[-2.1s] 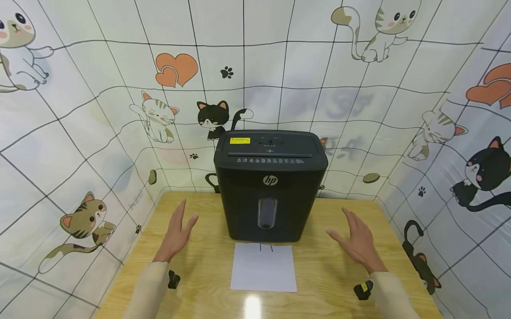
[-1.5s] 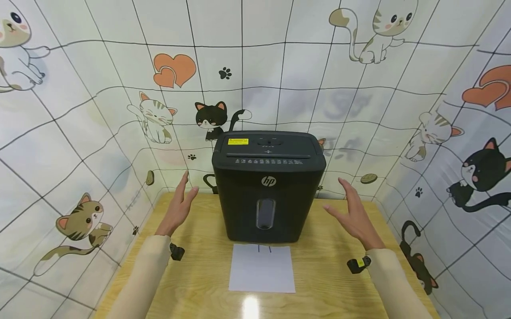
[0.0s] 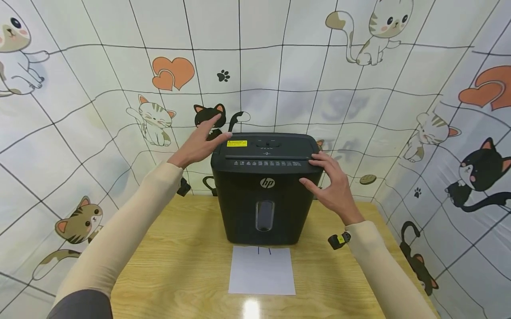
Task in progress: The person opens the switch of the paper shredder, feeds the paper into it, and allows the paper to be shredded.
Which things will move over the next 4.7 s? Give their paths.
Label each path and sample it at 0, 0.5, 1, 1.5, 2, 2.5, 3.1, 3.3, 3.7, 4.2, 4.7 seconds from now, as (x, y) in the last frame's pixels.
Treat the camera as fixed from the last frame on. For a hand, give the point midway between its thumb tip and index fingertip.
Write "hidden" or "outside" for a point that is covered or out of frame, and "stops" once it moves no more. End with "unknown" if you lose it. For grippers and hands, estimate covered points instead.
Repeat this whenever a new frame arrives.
left hand: (228, 124) (252, 122) (266, 125) (271, 133) (268, 136) (268, 139) (270, 140) (270, 141) (269, 140) stops

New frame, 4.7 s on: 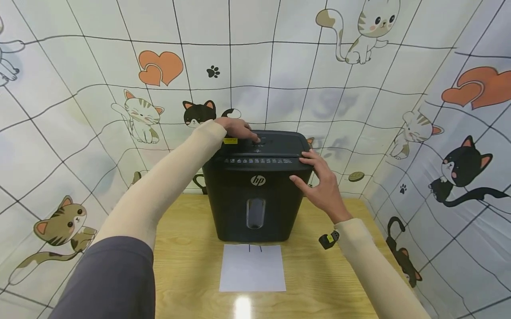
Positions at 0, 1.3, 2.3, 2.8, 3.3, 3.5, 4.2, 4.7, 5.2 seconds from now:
left hand: (259, 134) (233, 126) (202, 174) (202, 204) (208, 222) (212, 227) (226, 245) (232, 252) (233, 256)
right hand: (300, 169) (300, 169) (317, 185) (312, 206) (305, 223) (301, 229) (286, 246) (278, 250) (276, 255)

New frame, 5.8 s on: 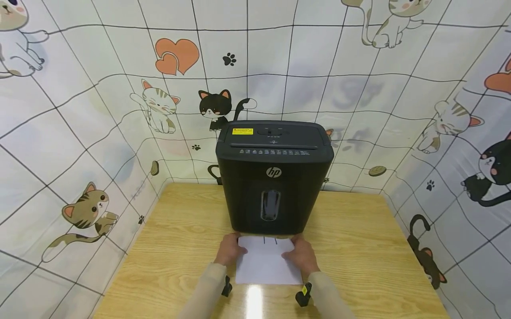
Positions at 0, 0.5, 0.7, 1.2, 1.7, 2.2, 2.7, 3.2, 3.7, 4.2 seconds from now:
white sheet of paper: (267, 260) (269, 261) (270, 261) (272, 252) (272, 242) (272, 229) (273, 214) (274, 200) (274, 183) (277, 161)
left hand: (247, 247) (245, 248) (245, 246) (246, 239) (244, 228) (242, 217) (241, 201) (240, 186) (235, 167) (238, 143)
right hand: (291, 248) (298, 251) (300, 251) (301, 242) (302, 232) (303, 221) (307, 207) (310, 194) (313, 176) (318, 151)

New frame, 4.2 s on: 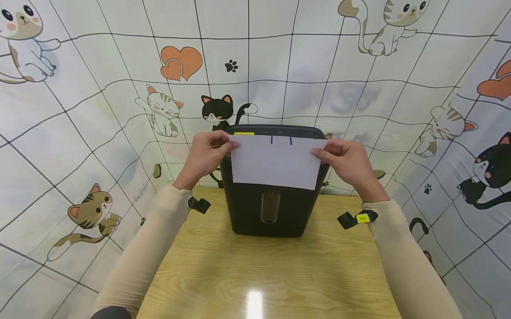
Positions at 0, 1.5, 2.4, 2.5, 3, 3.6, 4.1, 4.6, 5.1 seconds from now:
white sheet of paper: (276, 162) (278, 125) (276, 130) (276, 130) (275, 133) (275, 133) (274, 133) (275, 134) (274, 139)
left hand: (239, 146) (244, 110) (242, 119) (243, 119) (242, 123) (241, 125) (241, 125) (241, 126) (242, 134)
right hand: (316, 153) (316, 116) (312, 124) (312, 124) (311, 127) (311, 129) (310, 129) (311, 131) (310, 140)

